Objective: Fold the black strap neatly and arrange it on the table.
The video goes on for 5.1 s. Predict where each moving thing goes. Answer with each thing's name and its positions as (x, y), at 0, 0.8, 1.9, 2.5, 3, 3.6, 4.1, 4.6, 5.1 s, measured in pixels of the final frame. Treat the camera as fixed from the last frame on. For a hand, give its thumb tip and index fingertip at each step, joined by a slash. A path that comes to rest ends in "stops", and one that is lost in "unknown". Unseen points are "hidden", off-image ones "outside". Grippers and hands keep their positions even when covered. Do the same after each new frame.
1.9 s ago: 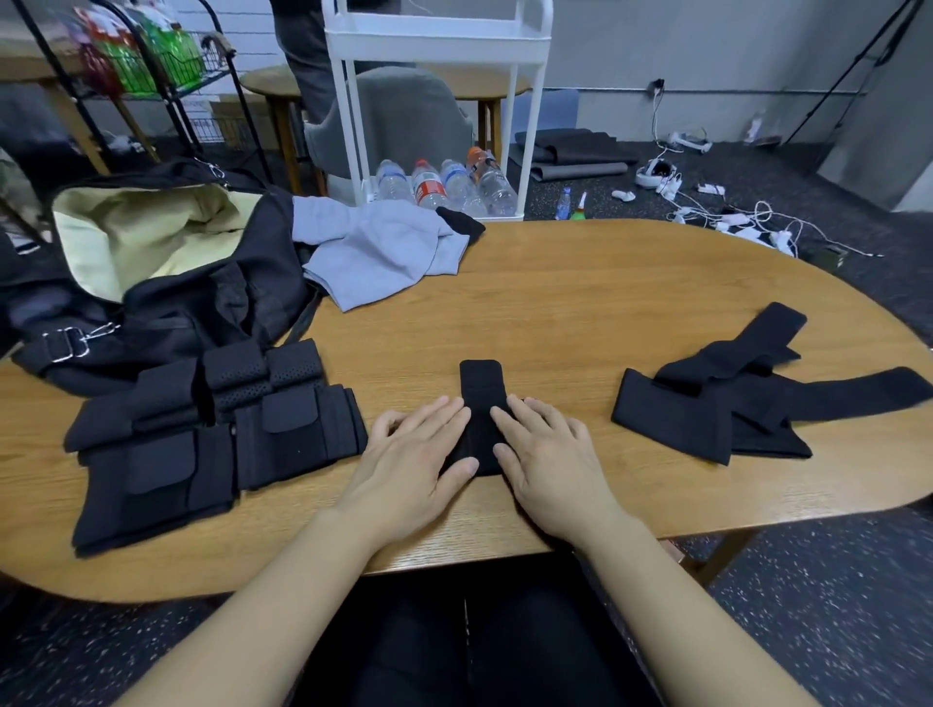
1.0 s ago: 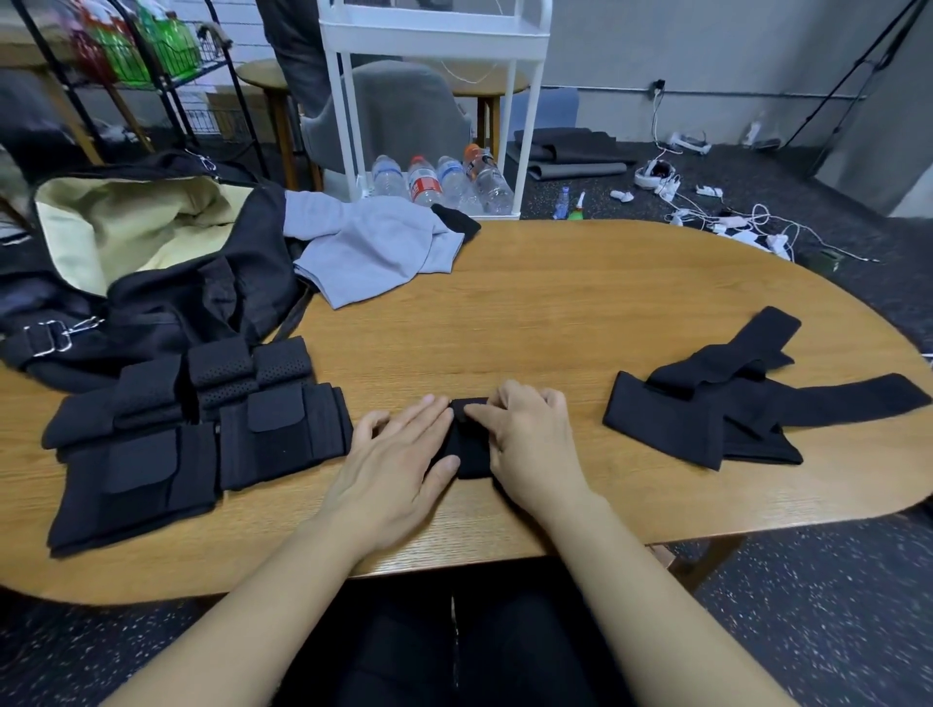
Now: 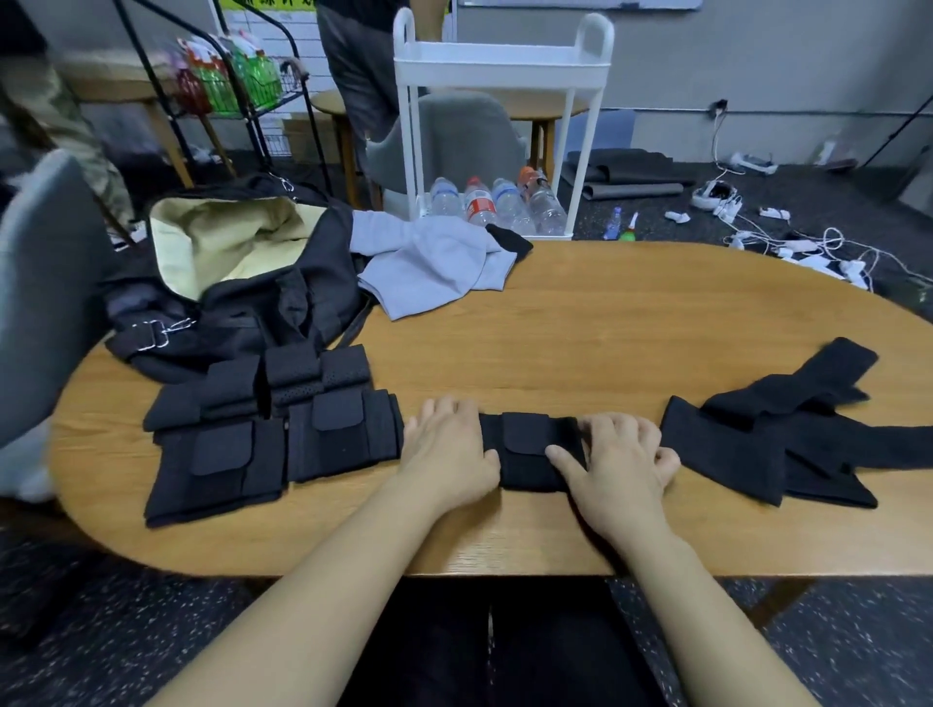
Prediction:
black wrist wrap strap: (528, 450) (334, 438) (269, 459) (212, 458) stops
black wrist wrap strap: (736, 437) (736, 437) (736, 437) (736, 437) (736, 437) (691, 431) (616, 429) (543, 432) (524, 446)
left hand: (493, 443)/(479, 408) (270, 420)/(248, 389) (202, 471)/(230, 443) (264, 441)/(286, 413) (431, 419)/(441, 402) (604, 430)/(616, 406) (628, 436)/(644, 408) (541, 460)/(542, 443) (517, 464)/(529, 443)
right hand: (551, 437)/(576, 420) (342, 422)/(362, 395) (237, 469)/(260, 450) (314, 440)/(329, 423) (483, 419)/(489, 410) (700, 438)/(730, 418) (640, 442)/(642, 412) (567, 448)/(561, 412) (541, 415)/(532, 396)

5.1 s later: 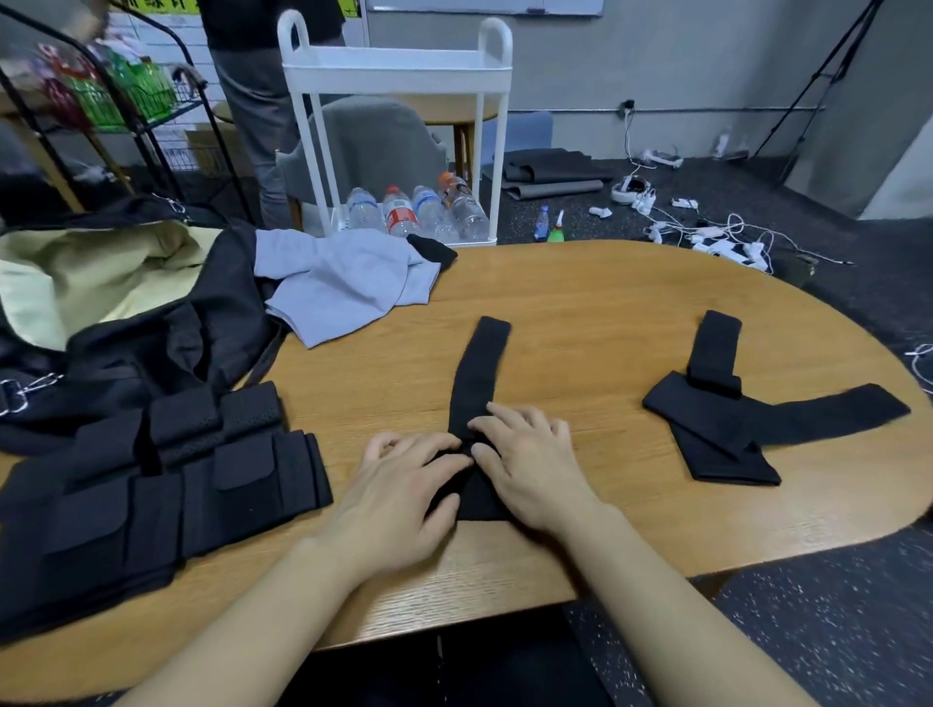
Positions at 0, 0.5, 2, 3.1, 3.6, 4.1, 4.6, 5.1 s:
black wrist wrap strap: (469, 464) (481, 467) (475, 419) (463, 430) (459, 464) (458, 493) (459, 456) (454, 430)
left hand: (453, 494)/(467, 468) (463, 489)/(480, 456) (438, 435)/(439, 416) (447, 438)/(454, 398) (450, 513)/(451, 457) (418, 524)/(430, 493) (412, 481)/(423, 471) (414, 437)/(387, 384)
right hand: (476, 437)/(466, 416) (472, 387)/(464, 361) (507, 438)/(512, 455) (472, 441)/(460, 408) (474, 489)/(458, 446) (496, 541)/(465, 475) (483, 471)/(471, 457) (473, 430)/(482, 410)

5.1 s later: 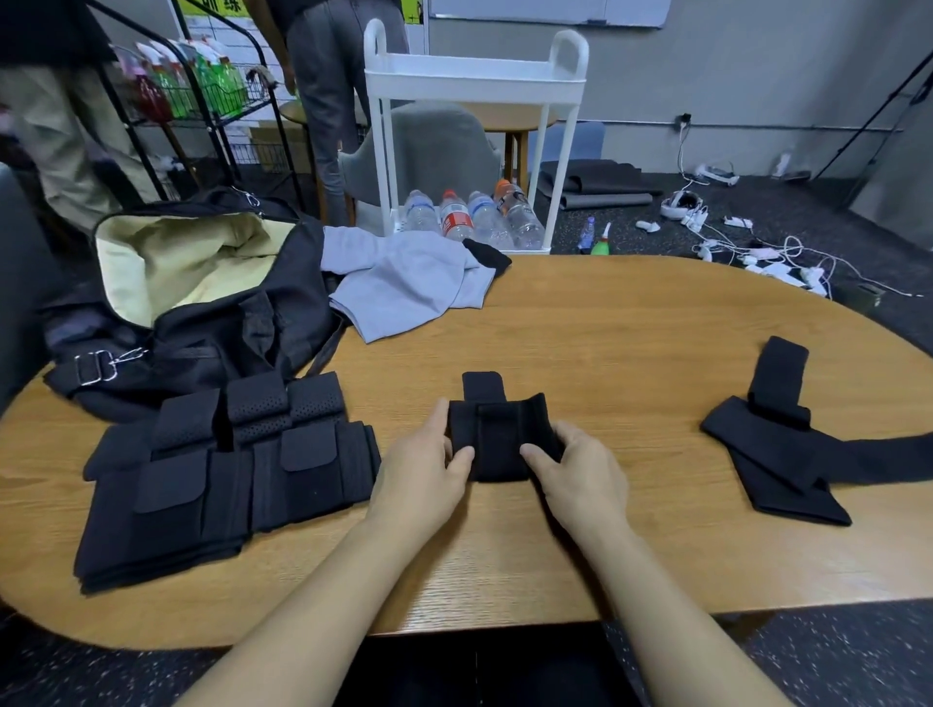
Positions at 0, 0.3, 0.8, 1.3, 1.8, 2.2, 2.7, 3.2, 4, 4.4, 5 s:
black wrist wrap strap: (499, 436) (498, 439) (488, 441) (491, 486) (497, 488) (499, 486) (487, 487) (492, 489) (490, 482) (364, 461) (314, 456)
left hand: (470, 439)/(446, 385) (462, 437)/(446, 388) (475, 453)/(475, 406) (471, 503)/(480, 447) (478, 504)/(479, 448) (474, 499)/(477, 443) (472, 501)/(467, 443) (469, 497)/(461, 444) (452, 467)/(450, 411) (311, 449)/(311, 443) (259, 436)/(257, 417)
right hand: (528, 438)/(536, 419) (535, 433)/(549, 405) (503, 450)/(493, 412) (502, 516)/(505, 492) (491, 433)/(501, 382) (505, 424)/(490, 424) (524, 497)/(507, 487) (533, 517)/(508, 488) (523, 465)/(535, 472) (405, 438)/(413, 447) (351, 425)/(359, 415)

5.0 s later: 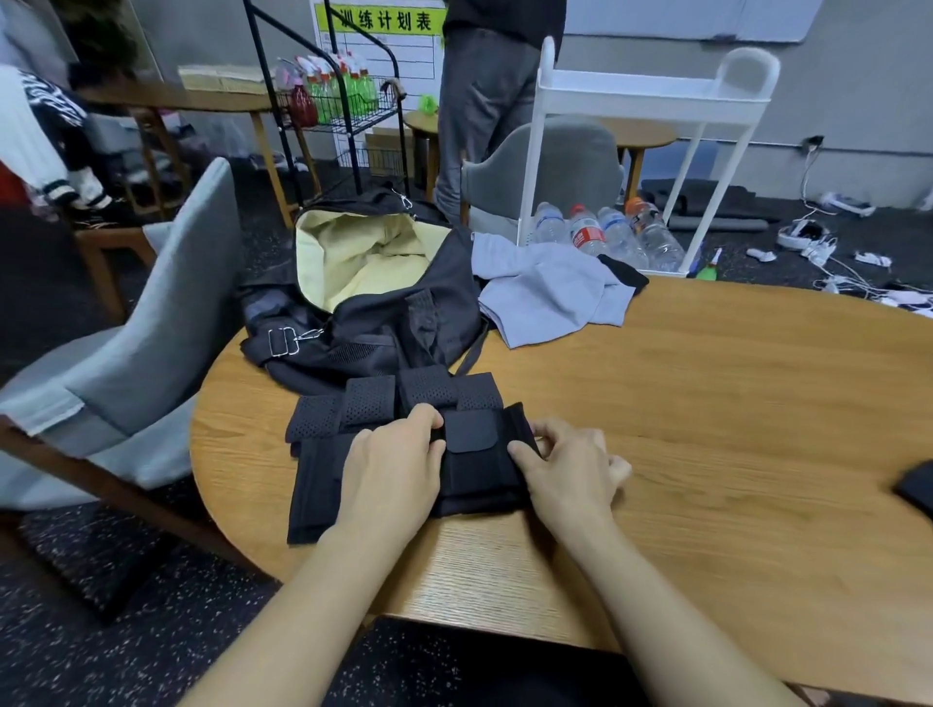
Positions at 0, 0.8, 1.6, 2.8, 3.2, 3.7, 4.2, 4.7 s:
black wrist wrap strap: (917, 487) (917, 487) (917, 487) (679, 453) (649, 457) (627, 451) (609, 486) (606, 501)
black wrist wrap strap: outside outside outside (865, 480) (825, 505) (791, 531) (841, 536) outside
left hand: (441, 426)/(436, 407) (457, 486)/(456, 456) (664, 470)/(671, 429) (727, 486)/(709, 462) (715, 478)/(707, 443) (677, 466)/(676, 431) (678, 525)/(657, 506) (670, 546)/(661, 519)
right hand: (516, 428)/(521, 419) (495, 476)/(495, 454) (721, 476)/(719, 445) (746, 495)/(763, 451) (742, 504)/(759, 448) (763, 509)/(781, 464) (841, 513)/(829, 473) (676, 472)/(645, 447)

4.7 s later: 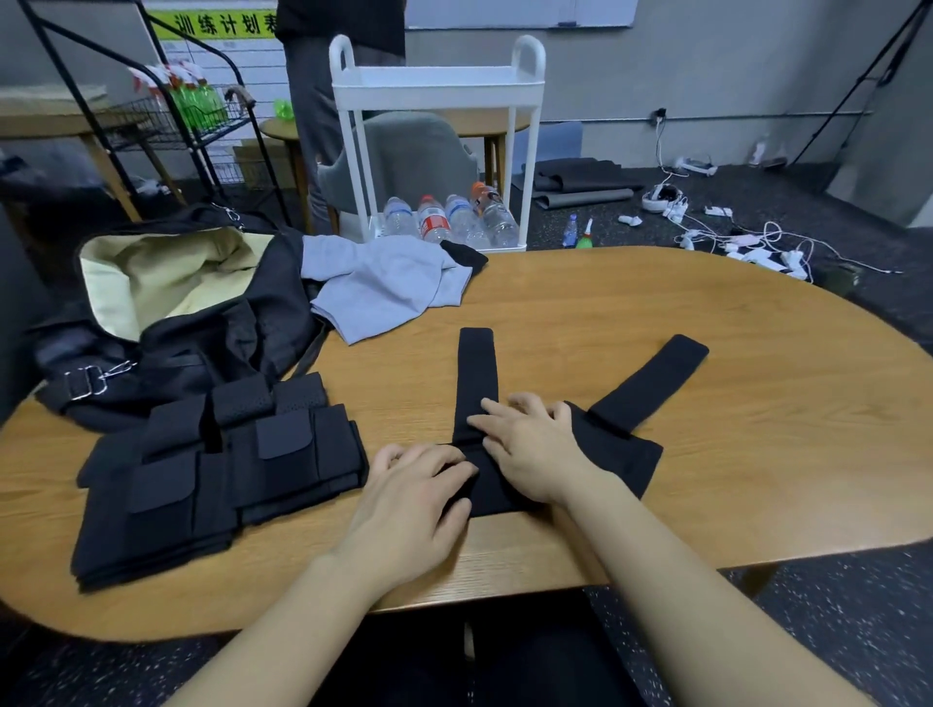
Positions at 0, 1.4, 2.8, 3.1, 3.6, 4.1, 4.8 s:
black wrist wrap strap: (480, 469) (482, 467) (483, 422) (482, 429) (482, 466) (482, 421) (484, 425)
left hand: (468, 496)/(474, 474) (429, 491)/(436, 483) (463, 426)/(459, 390) (465, 451)/(466, 406) (453, 474)/(470, 461) (437, 429)/(436, 431) (457, 417)/(462, 382)
right hand: (485, 429)/(465, 412) (534, 463)/(513, 416) (503, 427)/(490, 396) (505, 435)/(487, 398) (524, 497)/(491, 452) (512, 422)/(514, 429) (495, 422)/(495, 411)

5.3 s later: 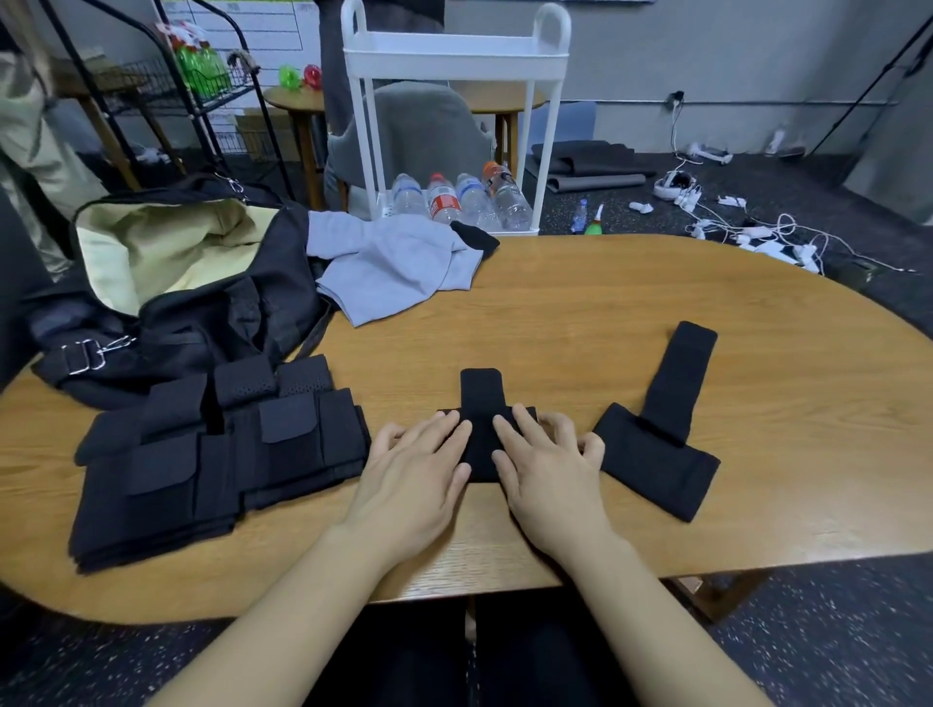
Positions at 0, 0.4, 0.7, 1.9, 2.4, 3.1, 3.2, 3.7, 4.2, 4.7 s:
black wrist wrap strap: (483, 439) (481, 451) (486, 446) (475, 446) (488, 445) (480, 434) (463, 417) (180, 461) (175, 471) (197, 480)
left hand: (465, 461)/(471, 415) (467, 464)/(470, 419) (462, 460)/(466, 411) (460, 464)/(459, 418) (458, 441)/(449, 392) (439, 439)/(435, 399) (416, 416)/(410, 378) (131, 455)/(128, 432) (112, 463)/(121, 437) (164, 502)/(202, 466)
right hand: (501, 453)/(503, 440) (485, 419)/(489, 386) (466, 409)/(482, 347) (505, 502)/(488, 461) (503, 430)/(534, 419) (502, 420)/(520, 442) (486, 403)/(513, 426) (223, 423)/(254, 453) (215, 447)/(244, 426) (211, 483)/(231, 476)

